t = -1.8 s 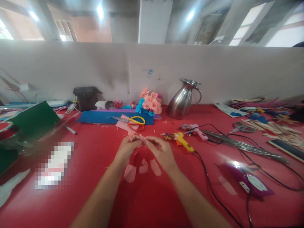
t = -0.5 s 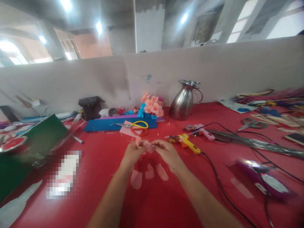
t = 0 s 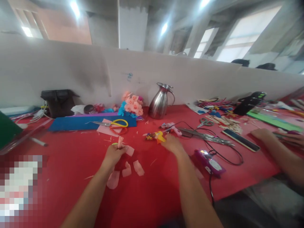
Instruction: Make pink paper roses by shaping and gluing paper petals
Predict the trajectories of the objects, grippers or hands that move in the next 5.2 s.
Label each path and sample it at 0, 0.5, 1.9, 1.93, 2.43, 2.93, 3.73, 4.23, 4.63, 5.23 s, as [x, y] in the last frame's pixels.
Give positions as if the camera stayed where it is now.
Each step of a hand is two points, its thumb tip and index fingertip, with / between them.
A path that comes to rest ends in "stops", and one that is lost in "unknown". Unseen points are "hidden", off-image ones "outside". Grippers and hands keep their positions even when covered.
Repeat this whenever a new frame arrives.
yellow hot glue gun: [159, 136] [155, 136] [140, 143] [140, 143] [142, 141] [147, 136] [159, 137] stops
pink paper rosebud on stem: [121, 142] [123, 139] [122, 139] [121, 139] [122, 139] [122, 139] [127, 142] [118, 129] [122, 130] [121, 132]
pink paper petal: [129, 151] [125, 148] [122, 149] [122, 149] [122, 150] [123, 149] [128, 150] [133, 128] [134, 130] [129, 131]
left hand: [128, 147]/[127, 149] [123, 148]/[124, 149] [120, 149]/[122, 150] [120, 150]/[122, 150] [121, 149]/[121, 150] [121, 149]/[121, 150] [126, 148]/[124, 141] [118, 134]/[121, 139] [124, 138]/[126, 139] [126, 140]/[127, 139]
right hand: [159, 140]/[160, 138] [154, 137]/[152, 136] [137, 148]/[139, 142] [137, 148]/[139, 142] [138, 146]/[141, 141] [143, 139]/[145, 139] [126, 146]/[126, 147] [137, 126]/[135, 128] [137, 128]/[135, 130] [133, 130]/[130, 131]

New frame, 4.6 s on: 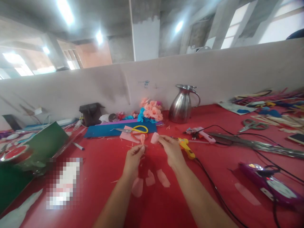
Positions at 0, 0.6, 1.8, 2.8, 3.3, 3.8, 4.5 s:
pink paper petal: [155, 138] [150, 140] [147, 142] hidden hidden hidden hidden
right hand: [158, 136]/[156, 138] [153, 138]/[151, 139] [149, 140]/[146, 141] [146, 146]/[144, 144] [145, 147]/[144, 144] [143, 148]/[145, 148] [144, 147]/[144, 146]

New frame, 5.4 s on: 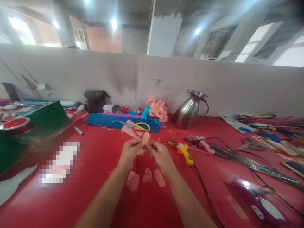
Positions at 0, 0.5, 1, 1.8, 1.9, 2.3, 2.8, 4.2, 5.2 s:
pink paper rosebud on stem: [146, 138] [146, 138] [146, 137] [147, 137] [147, 136] [147, 137] [147, 139] [151, 134] [147, 136]
left hand: [145, 142]/[148, 143] [146, 143]/[147, 143] [146, 143]/[147, 142] [147, 142]/[147, 140] [147, 142]/[147, 140] [147, 143]/[148, 140] [148, 145]/[148, 142] [146, 143]/[145, 135] [149, 144]/[148, 140]
right hand: [147, 144]/[144, 147] [147, 144]/[145, 146] [148, 144]/[146, 146] [148, 144]/[145, 146] [147, 144]/[145, 145] [147, 144]/[145, 143] [148, 145]/[146, 145] [150, 143]/[151, 142] [148, 145]/[147, 143]

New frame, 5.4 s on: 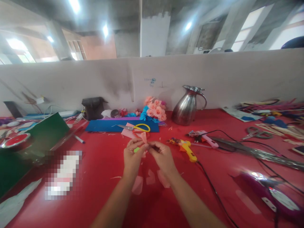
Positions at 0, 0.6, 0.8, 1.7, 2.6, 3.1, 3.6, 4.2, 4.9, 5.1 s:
pink paper rosebud on stem: [143, 137] [147, 143] [148, 142] [129, 131] [130, 138] [136, 139] [134, 139] [134, 140] [140, 142] [142, 144]
pink paper petal: [142, 154] [142, 154] [142, 154] [142, 154] [144, 151] [144, 152] [147, 154] [143, 145] [147, 154] [145, 156]
left hand: [146, 144]/[146, 142] [145, 145]/[146, 145] [146, 146]/[147, 143] [131, 137]/[130, 141] [133, 140]/[134, 145] [143, 144]/[140, 147] [136, 142]/[139, 145] [144, 144]/[141, 148] [147, 152]/[144, 152] [144, 156]/[143, 155]
right hand: [146, 146]/[145, 145] [147, 147]/[144, 145] [148, 147]/[145, 144] [151, 151]/[153, 155] [146, 152]/[145, 154] [146, 151]/[146, 151] [150, 152]/[150, 147] [148, 147]/[148, 144] [183, 141]/[180, 137] [185, 149]/[188, 149]

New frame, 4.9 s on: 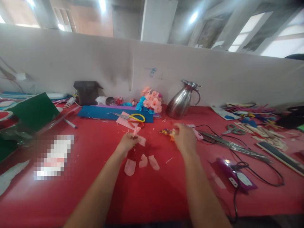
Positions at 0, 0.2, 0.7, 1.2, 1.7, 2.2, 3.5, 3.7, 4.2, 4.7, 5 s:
yellow hot glue gun: [172, 134] [175, 137] [174, 138] [156, 143] [154, 143] [155, 141] [156, 141] [157, 141] [178, 137] [181, 141] [181, 141]
pink paper rosebud on stem: [136, 130] [138, 132] [137, 131] [137, 131] [138, 132] [139, 132] [139, 132] [139, 132] [138, 130] [143, 135] [145, 137]
pink paper petal: [142, 141] [139, 143] [138, 143] [138, 144] [139, 144] [139, 144] [139, 144] [139, 144] [138, 142] [145, 144] [147, 146]
left hand: [142, 139]/[139, 139] [138, 143]/[138, 142] [135, 143]/[136, 141] [134, 143]/[137, 141] [134, 145]/[138, 143] [136, 145]/[138, 143] [134, 145]/[138, 143] [133, 145]/[137, 143] [137, 142]/[137, 138] [146, 142]/[145, 135] [145, 143]/[145, 137]
right hand: [176, 131]/[174, 127] [176, 139]/[179, 139] [169, 142]/[170, 139] [157, 149]/[154, 144] [154, 147]/[153, 145] [153, 145]/[152, 141] [153, 147]/[151, 142] [154, 147]/[153, 145] [176, 138]/[179, 142] [147, 142]/[142, 136] [149, 143]/[146, 143]

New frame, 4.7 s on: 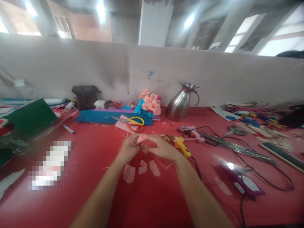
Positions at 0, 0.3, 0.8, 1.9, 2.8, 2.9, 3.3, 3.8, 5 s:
pink paper rosebud on stem: [142, 139] [144, 141] [143, 129] [145, 133] [145, 133] stops
pink paper petal: [144, 149] [146, 150] [154, 135] [153, 134] [151, 134] [151, 134] [149, 134] hidden hidden
left hand: [145, 147]/[144, 139] [144, 148]/[144, 141] [142, 136]/[142, 141] [148, 141]/[149, 142] [149, 142]/[149, 143] [149, 142]/[149, 142] [148, 141]/[148, 142] [148, 140]/[147, 141] [147, 141]/[147, 139]
right hand: [146, 146]/[140, 141] [148, 147]/[145, 148] [157, 131]/[155, 133] [156, 131]/[154, 134] [155, 131]/[152, 135] [154, 131]/[152, 135] [154, 134]/[152, 134] [148, 137]/[149, 135] [145, 140]/[145, 137]

